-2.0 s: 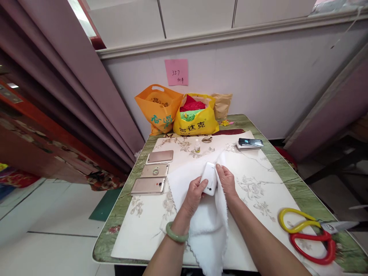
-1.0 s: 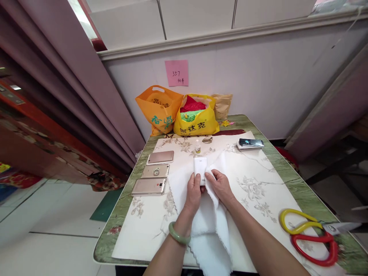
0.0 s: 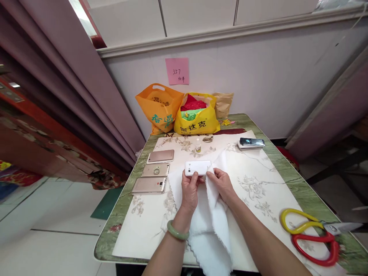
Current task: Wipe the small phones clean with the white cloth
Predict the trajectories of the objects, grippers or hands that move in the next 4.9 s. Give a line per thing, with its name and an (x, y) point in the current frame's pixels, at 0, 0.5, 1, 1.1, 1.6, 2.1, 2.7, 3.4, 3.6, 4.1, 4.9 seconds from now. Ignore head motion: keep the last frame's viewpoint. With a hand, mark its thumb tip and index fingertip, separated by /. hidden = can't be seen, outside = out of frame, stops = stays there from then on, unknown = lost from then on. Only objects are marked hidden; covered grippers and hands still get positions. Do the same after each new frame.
small white phone: (198, 169) (199, 174) (196, 172) (196, 172) (207, 181) (207, 175) (205, 174) (206, 179) (204, 177) (203, 177) (216, 180)
left hand: (197, 173)/(194, 170) (199, 176)/(195, 175) (194, 173)/(193, 169) (195, 173)/(195, 169) (206, 177)/(207, 171) (206, 178)/(206, 178) (198, 173)/(200, 178) (196, 172)/(197, 179) (194, 172)/(195, 178) (193, 172)/(196, 179) (213, 184)/(212, 185)
right hand: (207, 173)/(209, 176) (212, 169)/(212, 175) (206, 175)/(208, 179) (206, 176)/(207, 179) (214, 167)/(215, 172) (218, 165)/(219, 171) (220, 165)/(218, 172) (217, 166)/(217, 175) (215, 167)/(214, 176) (213, 168)/(214, 176) (227, 163)/(224, 172)

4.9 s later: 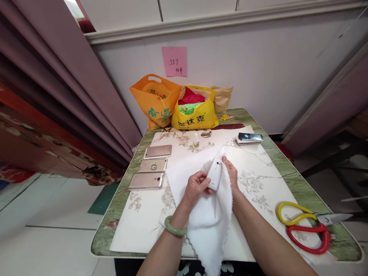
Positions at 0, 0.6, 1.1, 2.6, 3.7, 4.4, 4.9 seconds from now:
small white phone: (214, 175) (208, 165) (202, 162) (194, 164) hidden (197, 168) (196, 167)
left hand: (212, 179)/(210, 180) (205, 173)/(205, 173) (198, 170)/(195, 163) (190, 168)/(199, 166) (193, 168)/(198, 166) (186, 165)/(198, 164) (185, 165)/(197, 165)
right hand: (225, 158)/(222, 167) (210, 164)/(211, 168) (204, 169)/(207, 171) (203, 174)/(200, 166) (202, 173)/(197, 168) (198, 185)/(195, 186) (196, 188)/(192, 184)

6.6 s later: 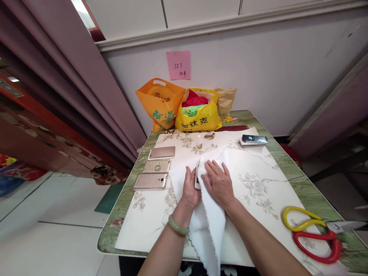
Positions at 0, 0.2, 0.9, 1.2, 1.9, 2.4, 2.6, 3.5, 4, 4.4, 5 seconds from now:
small white phone: (198, 176) (198, 173) (198, 165) (197, 167) (195, 173) (191, 172) hidden hidden hidden hidden hidden
white cloth: (209, 209) (209, 209) (210, 211) (209, 210) (208, 209) (209, 211) (207, 211) (206, 210) (206, 209) (203, 197) (199, 212)
left hand: (190, 167)/(201, 165) (187, 167)/(199, 164) (187, 167)/(199, 165) (189, 167)/(200, 164) (184, 167)/(196, 165) (187, 167)/(202, 167) (189, 168)/(200, 165) (189, 169)/(202, 167) (186, 170)/(193, 166) (189, 166)/(200, 166) (188, 168)/(200, 172)
right hand: (204, 176)/(204, 164) (204, 177)/(202, 171) (198, 183)/(193, 172) (199, 180)/(200, 163) (202, 180)/(197, 175) (197, 189)/(191, 176) (194, 190)/(193, 169) (198, 184)/(200, 166) (187, 187)/(187, 169) (198, 168)/(201, 154) (189, 195)/(187, 175)

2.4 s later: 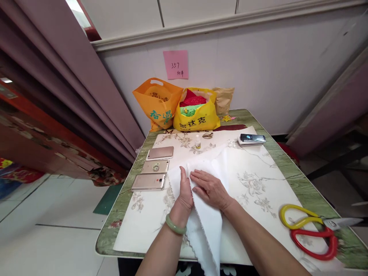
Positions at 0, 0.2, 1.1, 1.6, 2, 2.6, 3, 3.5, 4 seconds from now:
small white phone: (190, 172) hidden hidden hidden hidden hidden (197, 179) (198, 171) (198, 179)
white cloth: (207, 211) (206, 211) (204, 210) (204, 209) (202, 197) (198, 212) (202, 203) (198, 210) (202, 206)
left hand: (185, 167)/(200, 167) (187, 168)/(198, 164) (187, 169)/(200, 167) (184, 170)/(192, 166) (188, 166)/(199, 166) (187, 168)/(198, 172) (186, 166)/(200, 165) (185, 168)/(198, 168) (186, 167)/(201, 164)
right hand: (195, 189)/(190, 176) (193, 190)/(191, 169) (196, 184)/(198, 166) (185, 187)/(186, 169) (196, 168)/(199, 154) (187, 195)/(186, 175) (196, 176)/(198, 160) (197, 200)/(194, 180) (199, 180)/(200, 165)

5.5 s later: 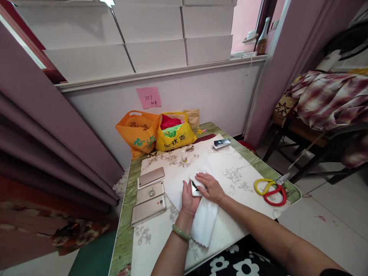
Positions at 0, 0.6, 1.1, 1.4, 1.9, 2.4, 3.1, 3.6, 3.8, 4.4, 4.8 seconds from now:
white cloth: (205, 209) (204, 209) (203, 213) (203, 210) (202, 218) (201, 220) (205, 208) (206, 211) stops
right hand: (199, 188)/(195, 178) (196, 190)/(194, 176) (197, 198)/(190, 187) (190, 190)/(187, 177) (196, 206)/(190, 191) (199, 203)/(195, 187) (204, 174)/(200, 170) (200, 188)/(195, 186) (200, 194)/(195, 195) (201, 196)/(196, 196) (198, 184)/(193, 184)

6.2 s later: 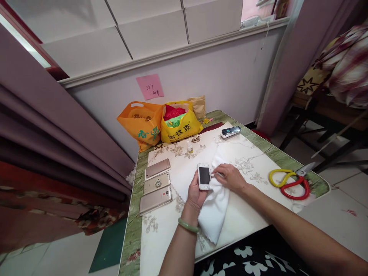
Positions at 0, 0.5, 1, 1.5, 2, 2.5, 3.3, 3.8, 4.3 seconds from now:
small white phone: (204, 176) (203, 174) (199, 174) (198, 174) (199, 180) (204, 177) hidden hidden (195, 170)
white cloth: (214, 202) (213, 206) (214, 192) (217, 197) (217, 204) (230, 197) (217, 209) stops
left hand: (200, 171)/(206, 168) (199, 172)/(206, 169) (199, 173)/(206, 168) (207, 179)/(201, 167) (200, 174)/(203, 169) (197, 172)/(203, 168) unknown
right hand: (216, 175)/(213, 175) (212, 183)/(204, 178) (212, 236)/(211, 220) (246, 232)/(255, 238) (207, 176)/(209, 175) (262, 174)/(261, 173) (189, 186)/(187, 170) (198, 170)/(198, 159) (200, 177)/(199, 172)

